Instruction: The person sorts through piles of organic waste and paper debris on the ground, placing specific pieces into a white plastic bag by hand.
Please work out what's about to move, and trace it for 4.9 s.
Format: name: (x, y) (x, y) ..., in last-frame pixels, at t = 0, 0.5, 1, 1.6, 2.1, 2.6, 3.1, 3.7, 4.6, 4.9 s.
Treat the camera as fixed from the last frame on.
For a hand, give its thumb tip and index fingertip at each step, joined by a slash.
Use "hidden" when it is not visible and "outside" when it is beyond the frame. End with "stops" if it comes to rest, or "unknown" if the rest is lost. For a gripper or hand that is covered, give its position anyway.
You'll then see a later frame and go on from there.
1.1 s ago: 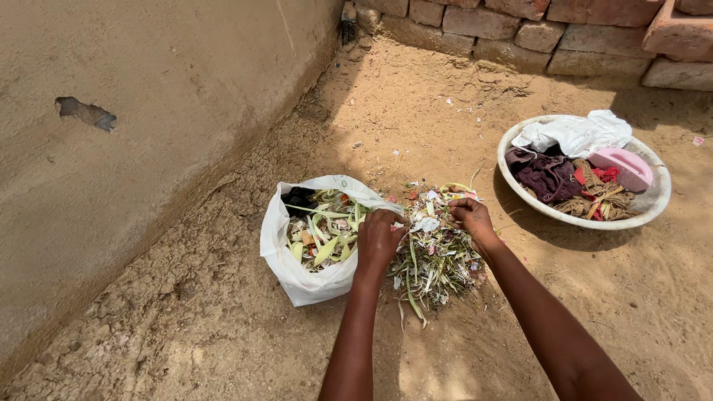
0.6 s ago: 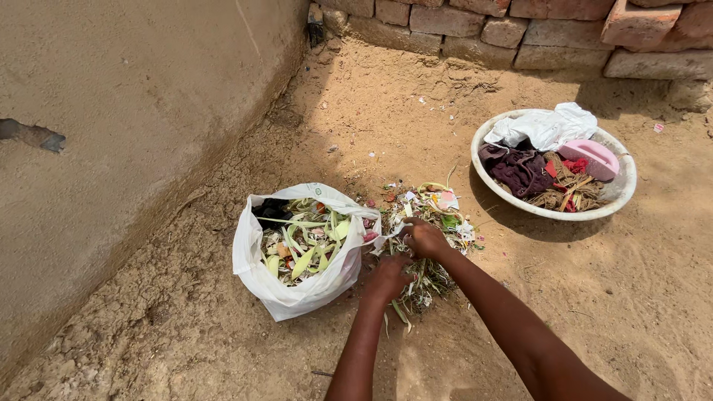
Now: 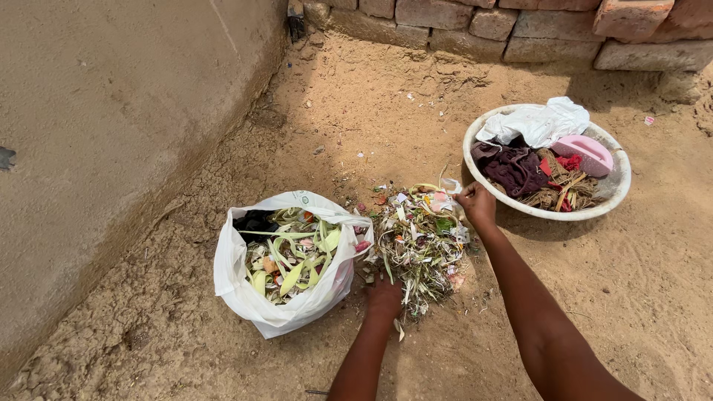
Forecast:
white and pink paper scraps: (444, 197) (437, 193) (429, 195) (426, 214) (361, 200) (295, 249) (273, 254) (219, 277) hidden hidden
left hand: (398, 311)/(397, 278) (397, 299)/(395, 283) (398, 301)/(394, 282) (399, 284)/(394, 265) (383, 243)/(361, 229) (295, 239)/(285, 233) (234, 274)/(183, 263) (186, 268)/(171, 253) (255, 234)/(227, 221) (374, 246)/(359, 223)
right hand: (453, 196)/(463, 195) (433, 199)/(453, 189) (427, 204)/(433, 199) (422, 205)/(419, 192) (372, 194)/(374, 180) (310, 237)/(312, 230) (286, 245)/(291, 232) (240, 279)/(237, 269) (272, 267)/(263, 247) (365, 228)/(358, 219)

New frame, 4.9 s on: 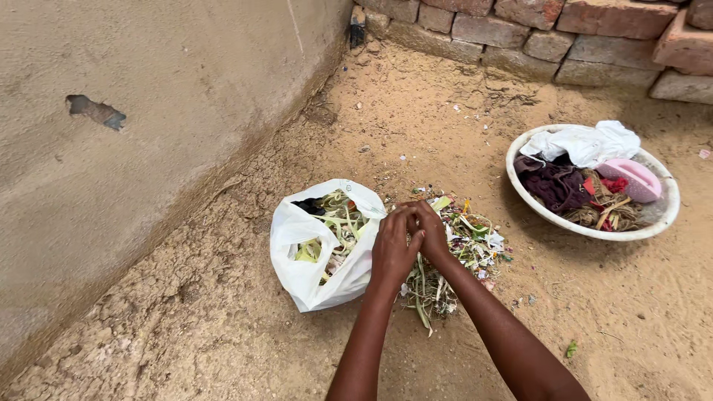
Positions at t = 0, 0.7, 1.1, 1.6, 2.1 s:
bunch of vegetable peels and debris: (455, 252) (455, 252) (444, 242) (436, 235) (437, 226)
left hand: (419, 232)/(407, 209) (444, 320)/(425, 260) (430, 294)/(415, 253) (439, 267)/(417, 241) (442, 248)/(438, 238)
right hand: (409, 218)/(403, 209) (498, 242)/(505, 231) (477, 230)/(494, 215) (437, 231)/(447, 210) (434, 227)/(457, 203)

